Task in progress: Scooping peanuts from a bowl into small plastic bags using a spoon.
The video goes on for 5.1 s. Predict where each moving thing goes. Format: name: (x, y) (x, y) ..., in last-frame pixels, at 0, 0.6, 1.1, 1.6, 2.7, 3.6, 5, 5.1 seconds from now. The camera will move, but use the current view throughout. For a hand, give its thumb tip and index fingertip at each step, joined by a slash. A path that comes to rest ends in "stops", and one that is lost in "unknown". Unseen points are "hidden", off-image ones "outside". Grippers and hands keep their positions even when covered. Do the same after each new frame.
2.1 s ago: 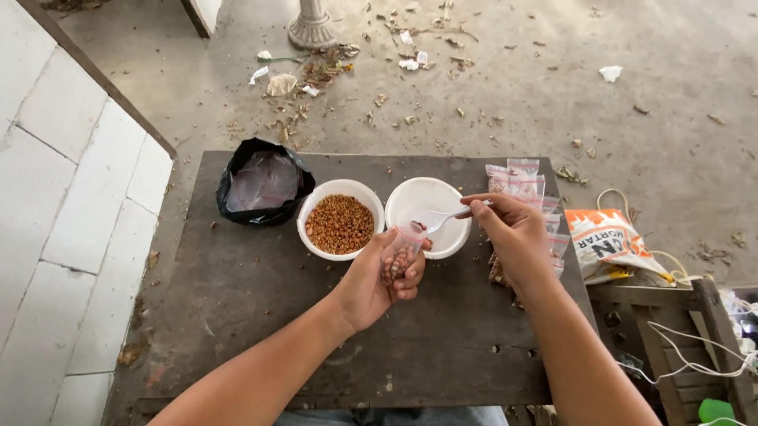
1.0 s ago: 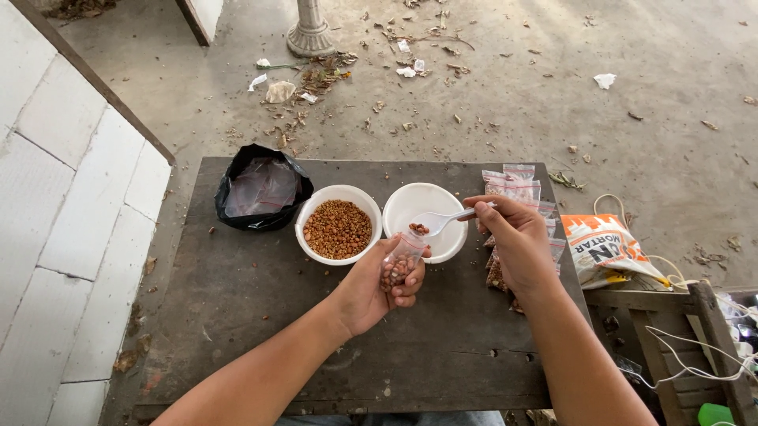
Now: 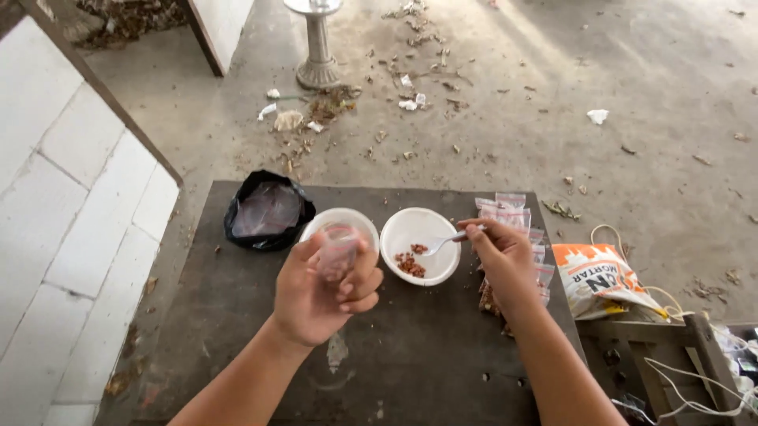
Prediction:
white plastic spoon: (449, 239) (448, 236) (452, 240) (448, 242) (436, 254) stops
small clear zip bag of peanuts: (338, 253) (395, 288) (399, 290) (403, 285) (401, 286) (390, 277) (402, 292) (403, 292)
left hand: (316, 233)/(368, 247) (395, 258)/(421, 281) (400, 260)/(426, 290) (402, 255)/(429, 280) (399, 246)/(416, 296) (380, 248)/(420, 267) (402, 256)/(422, 291) (403, 254)/(422, 294)
right hand: (470, 227)/(458, 224) (474, 225)/(461, 224) (478, 228)/(468, 224) (476, 227)/(464, 223) (454, 245)/(442, 235) (431, 263)/(421, 256) (463, 238)/(454, 232) (460, 242)/(452, 235)

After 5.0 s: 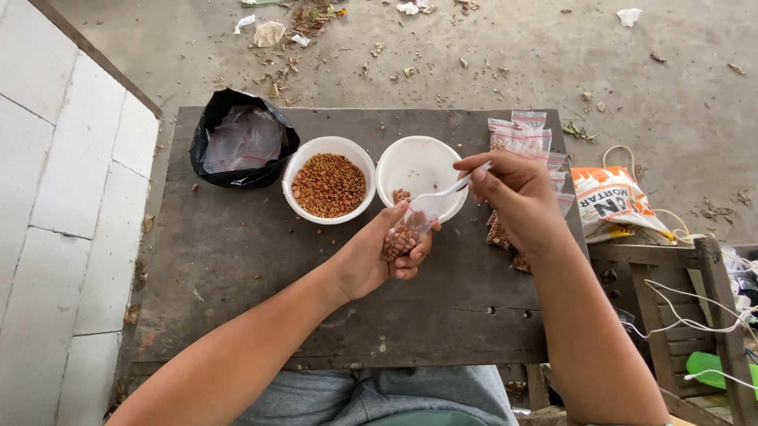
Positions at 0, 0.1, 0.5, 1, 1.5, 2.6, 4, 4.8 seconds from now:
white plastic spoon: (448, 193) (446, 195) (444, 195) (445, 195) (467, 163) (442, 186) (457, 167) (460, 168)
small clear zip bag of peanuts: (404, 234) (404, 235) (402, 230) (399, 227) (399, 225) stops
left hand: (403, 193)/(426, 233) (404, 191)/(426, 236) (403, 186)/(415, 235) (397, 186)/(424, 224) (394, 188)/(426, 222) (385, 188)/(422, 206) (385, 186)/(423, 211) (386, 184)/(423, 214)
right hand: (474, 171)/(464, 163) (471, 175)/(462, 167) (459, 182)/(443, 172) (459, 190)/(441, 174) (498, 156)/(484, 140) (443, 192)/(432, 179) (489, 155)/(480, 147) (492, 153)/(482, 148)

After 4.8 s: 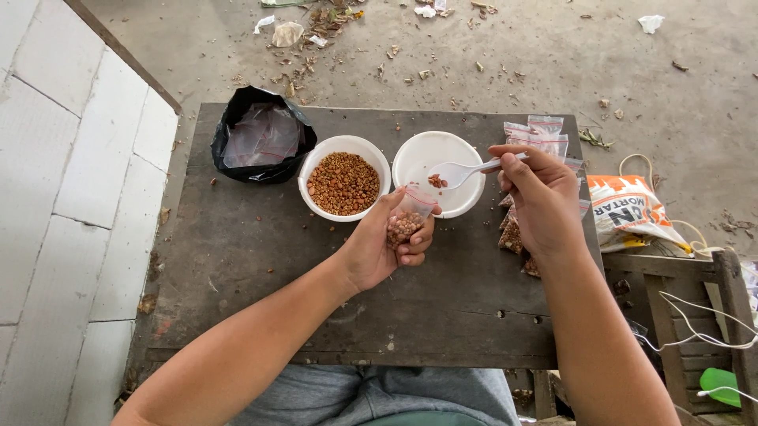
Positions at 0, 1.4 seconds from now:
white plastic spoon: (474, 169) (452, 197)
right hand: (507, 156)/(497, 150) (466, 189)/(454, 178)

